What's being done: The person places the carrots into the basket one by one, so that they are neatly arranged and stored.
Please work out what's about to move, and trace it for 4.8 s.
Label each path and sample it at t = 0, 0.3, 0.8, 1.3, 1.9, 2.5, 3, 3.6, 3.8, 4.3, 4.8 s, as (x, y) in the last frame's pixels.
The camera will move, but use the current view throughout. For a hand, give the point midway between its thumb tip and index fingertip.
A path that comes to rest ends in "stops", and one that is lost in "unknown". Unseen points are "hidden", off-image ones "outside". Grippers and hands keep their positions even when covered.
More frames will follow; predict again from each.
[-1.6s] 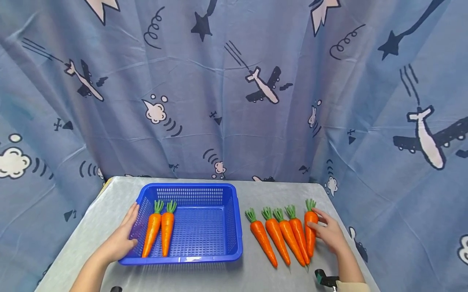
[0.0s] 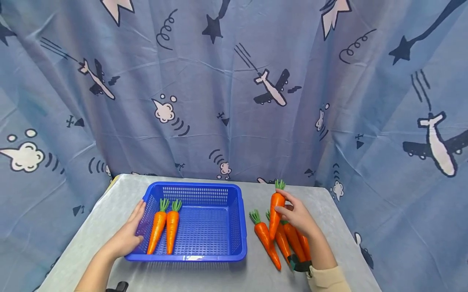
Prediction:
orange carrot with green top: (276, 212) (268, 210) (255, 204) (242, 199) (224, 200) (209, 202) (197, 206) (185, 217) (184, 221) (184, 228) (182, 229)
right hand: (283, 197) (276, 194) (261, 189) (248, 185) (230, 186) (214, 190) (203, 193) (191, 205) (190, 209) (189, 218) (190, 219)

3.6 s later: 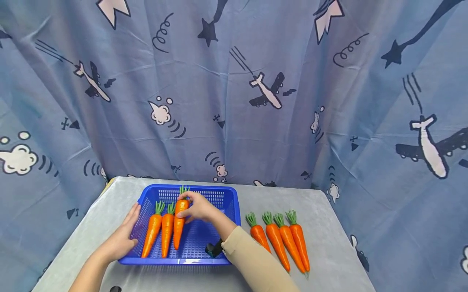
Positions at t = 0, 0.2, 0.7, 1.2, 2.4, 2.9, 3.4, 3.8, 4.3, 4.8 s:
orange carrot with green top: (180, 220) (179, 223) (179, 230) stops
right hand: (186, 207) (186, 212) (185, 221) (185, 221) (203, 204) (214, 201) (231, 199) (243, 198) (257, 198) (273, 201)

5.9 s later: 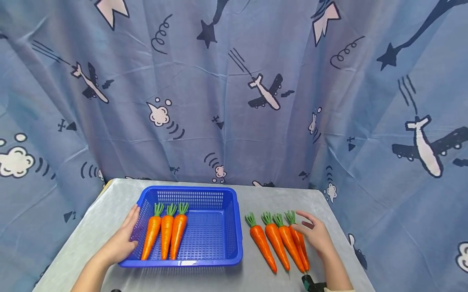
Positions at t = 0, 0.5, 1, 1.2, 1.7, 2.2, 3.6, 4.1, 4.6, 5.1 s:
orange carrot with green top: (299, 243) (299, 243) (299, 242) (297, 242) (302, 230) (290, 222) (254, 210) (244, 208) (234, 206) (223, 204)
right hand: (300, 217) (303, 226) (302, 226) (300, 227) (310, 217) (300, 207) (261, 195) (251, 193) (241, 192) (229, 191)

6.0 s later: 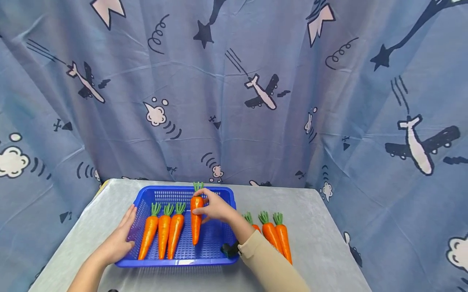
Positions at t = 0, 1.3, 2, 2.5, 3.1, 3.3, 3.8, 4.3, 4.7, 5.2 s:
orange carrot with green top: (196, 216) (190, 233) stops
right hand: (202, 203) (194, 223) (198, 213) (209, 204) (228, 202) (234, 202) (254, 202) (276, 208) (287, 219) (284, 229)

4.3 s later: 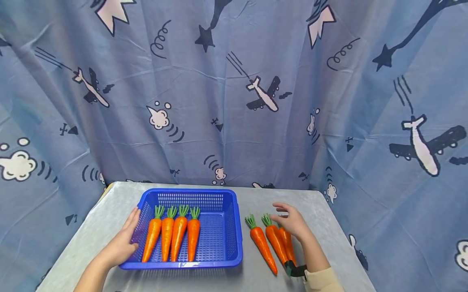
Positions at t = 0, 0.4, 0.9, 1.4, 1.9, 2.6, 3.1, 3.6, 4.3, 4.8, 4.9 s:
orange carrot with green top: (287, 243) (287, 243) (286, 243) (285, 233) (273, 222) (248, 210) (234, 207) (223, 209) (210, 218) (204, 227) (204, 229)
right hand: (279, 210) (290, 222) (288, 231) (290, 218) (279, 206) (254, 194) (240, 192) (229, 194) (215, 205) (210, 214) (209, 216)

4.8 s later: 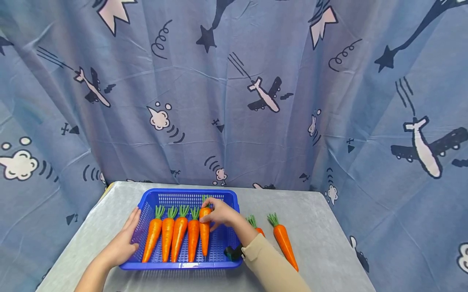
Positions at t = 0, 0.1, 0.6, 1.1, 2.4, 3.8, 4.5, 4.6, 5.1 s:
orange carrot with green top: (284, 243) (284, 243) (284, 243) (284, 243) (284, 243) (284, 242) (275, 228) (273, 225) (257, 210)
right hand: (210, 215) (209, 216) (209, 223) (209, 223) (236, 199) (285, 231) (281, 215) (280, 211) (265, 196)

